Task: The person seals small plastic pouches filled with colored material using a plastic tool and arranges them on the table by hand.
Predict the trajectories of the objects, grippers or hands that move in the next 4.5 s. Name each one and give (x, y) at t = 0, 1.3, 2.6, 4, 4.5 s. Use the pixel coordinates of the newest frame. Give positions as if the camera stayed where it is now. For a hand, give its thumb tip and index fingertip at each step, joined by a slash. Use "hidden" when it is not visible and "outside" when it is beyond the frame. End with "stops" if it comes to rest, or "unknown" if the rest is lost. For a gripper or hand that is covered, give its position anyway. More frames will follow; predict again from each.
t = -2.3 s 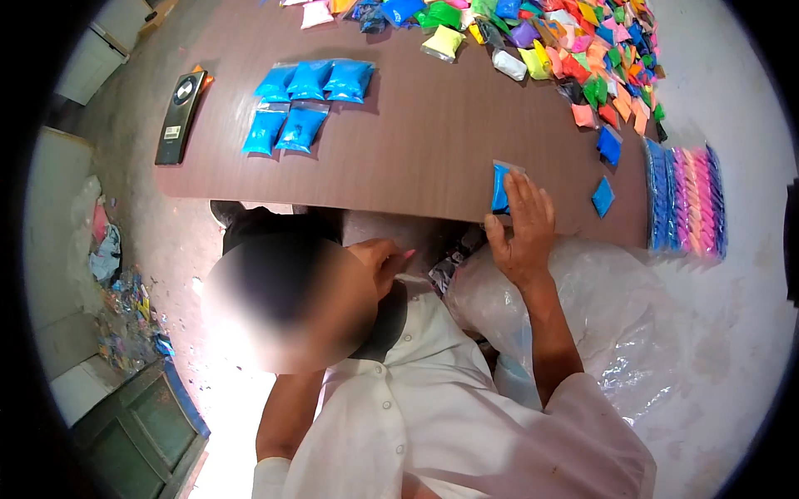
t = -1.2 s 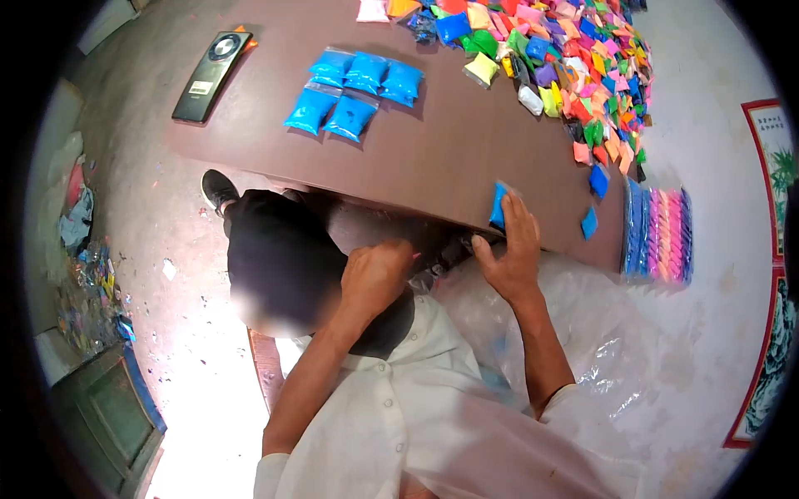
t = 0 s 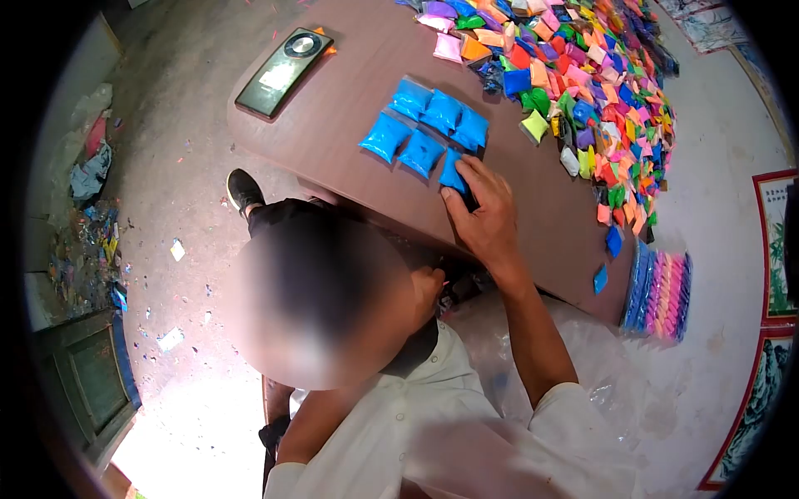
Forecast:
blue filled pouch: (601, 278) (522, 257) (514, 259) (514, 253) (544, 252)
pink plastic tool: hidden (450, 288) hidden (518, 252) (513, 235)
left hand: (440, 288)/(431, 288) (440, 292)/(436, 290) (522, 244)/(517, 243) (511, 252)/(505, 250) (508, 238)/(498, 239)
right hand: (450, 192)/(461, 166) (511, 280)/(526, 258) (505, 284)/(512, 275) (508, 283)/(514, 274) (543, 261)/(557, 249)

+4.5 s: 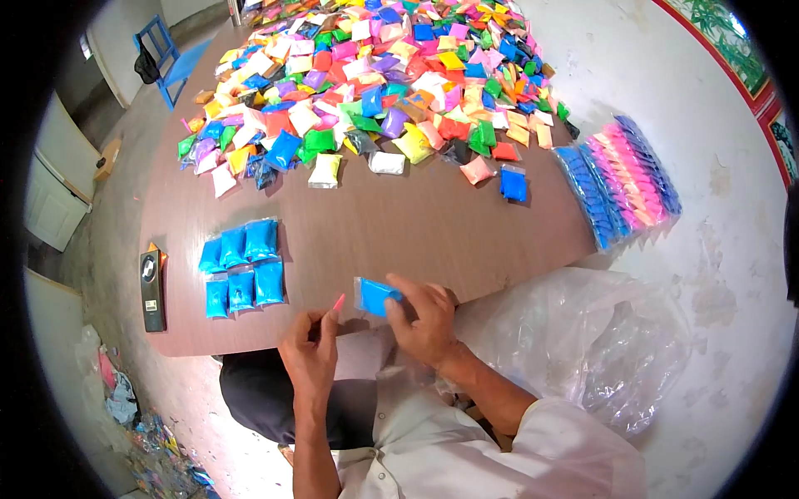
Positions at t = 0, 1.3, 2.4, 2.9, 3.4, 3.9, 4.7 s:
pink plastic tool: (337, 304) (364, 275) (343, 285) (342, 288) (353, 295) (352, 304) (358, 315)
left hand: (330, 313)/(326, 319) (360, 280)/(350, 290) (340, 296)/(333, 303) (339, 296)/(332, 304) (350, 307)/(344, 312) (346, 312)/(341, 320) (354, 322)/(349, 327)

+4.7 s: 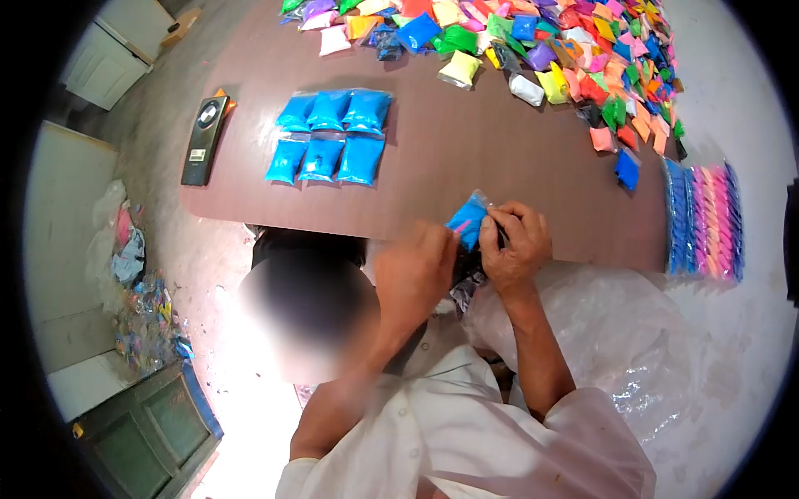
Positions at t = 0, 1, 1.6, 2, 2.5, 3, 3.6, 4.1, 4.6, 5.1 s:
blue filled pouch: (468, 221) (473, 220) (469, 225) (474, 228) (470, 218) (475, 221) (368, 198) (290, 158) stops
pink plastic tool: (459, 230) (465, 216) (458, 204) (426, 231) (355, 266) (336, 268) (310, 266) (279, 255) (285, 252) (297, 251)
left hand: (451, 236)/(444, 240) (449, 229)/(445, 231) (451, 208)/(440, 213) (417, 239)/(408, 239) (351, 274)/(345, 276) (334, 280)/(327, 280) (308, 279)/(304, 280) (279, 265)/(274, 269) (285, 264)/(278, 266) (293, 260)/(290, 263)
right hand: (488, 220)/(492, 211) (487, 221)/(490, 213) (486, 224)/(490, 210) (485, 233)/(492, 210) (449, 245)/(468, 200) (457, 251)/(465, 205) (354, 227)/(335, 190) (272, 180)/(260, 153) (266, 181)/(267, 153) (347, 153)/(352, 142)

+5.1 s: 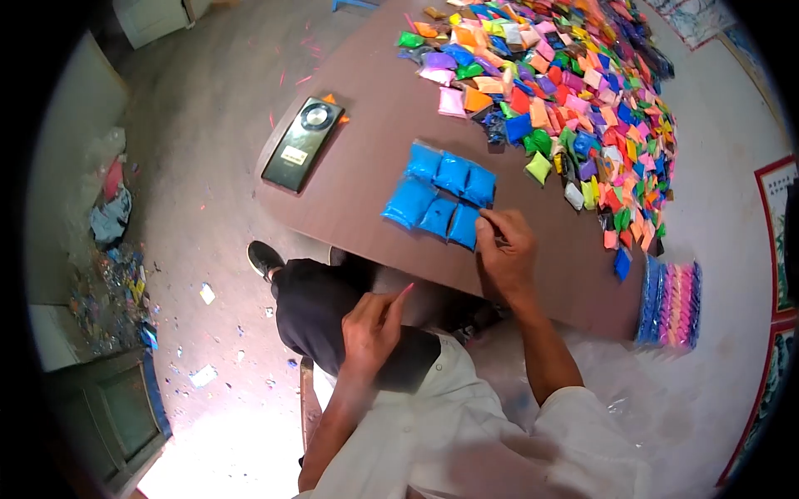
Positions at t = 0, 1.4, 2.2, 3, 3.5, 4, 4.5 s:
pink plastic tool: (406, 291) (515, 262) (511, 263) (525, 258) (523, 259) (517, 263) (512, 266)
left hand: (399, 298)/(396, 299) (515, 269)/(518, 264) (508, 269)/(513, 263) (525, 263)/(517, 262) (523, 276)/(521, 266) (562, 165)/(556, 152) (496, 17)/(489, 15)
right hand: (479, 223)/(483, 214) (539, 188)/(536, 189) (540, 187)/(538, 187) (536, 187)/(530, 191) (539, 188)/(537, 188) (529, 192)/(530, 184) (532, 183)/(535, 177)

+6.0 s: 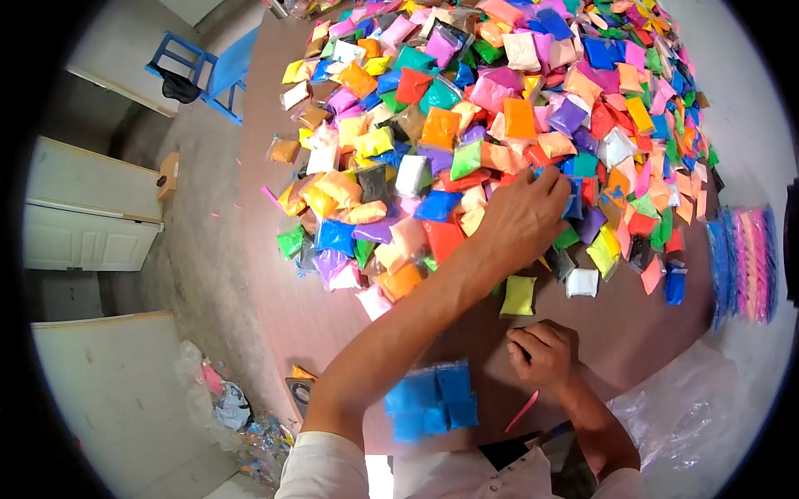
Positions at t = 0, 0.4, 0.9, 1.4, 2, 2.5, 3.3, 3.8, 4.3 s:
blue filled pouch: hidden (534, 274) (537, 379) (494, 426) (469, 471) (472, 478) (481, 470) stops
blue filled pouch: hidden (545, 253) (532, 343) (537, 317) stops
left hand: (558, 225)/(560, 190) (536, 291)/(539, 256) (547, 394)/(533, 364) (504, 433)/(491, 420) (463, 472)/(460, 458) (462, 480)/(466, 474) (480, 476)/(480, 477) (482, 475)/(481, 472) (477, 483)/(480, 480)
right hand: (514, 344)/(513, 334) (515, 348)/(515, 341) (567, 325)/(549, 321) (563, 418)/(562, 408) (475, 472)/(472, 464) (475, 476)/(472, 469) (485, 470)/(483, 471) (488, 467)/(481, 468) (487, 465)/(478, 463)

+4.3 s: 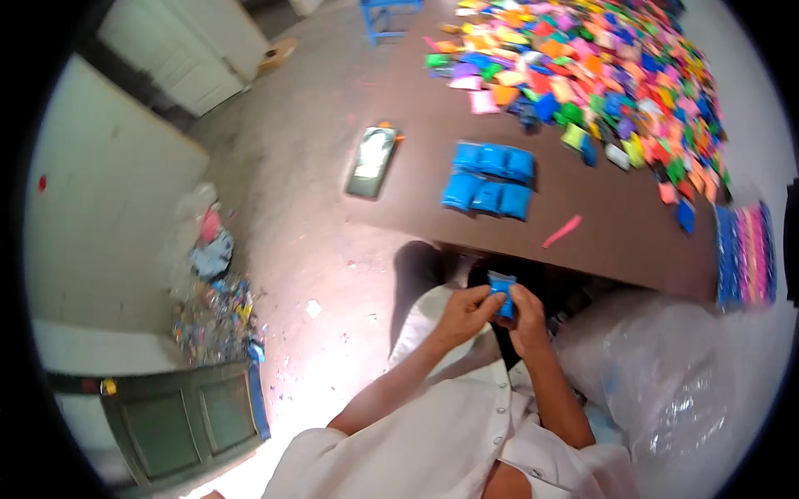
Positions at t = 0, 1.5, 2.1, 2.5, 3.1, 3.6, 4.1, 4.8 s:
blue filled pouch: (502, 294) (364, 301) (337, 314) (375, 317) (446, 321) (487, 311) (533, 299) (574, 308)
left hand: (502, 295)/(499, 307) (360, 303)/(364, 304) (336, 321)/(344, 325) (367, 322)/(375, 326) (435, 309)/(435, 316) (488, 311)/(489, 307) (530, 299)/(528, 295) (575, 301)/(566, 303)
right hand: (514, 286)/(502, 288) (367, 301)/(367, 300) (339, 304)/(343, 313) (387, 314)/(385, 311) (446, 312)/(442, 315) (492, 309)/(488, 306) (543, 301)/(539, 294) (579, 311)/(575, 303)

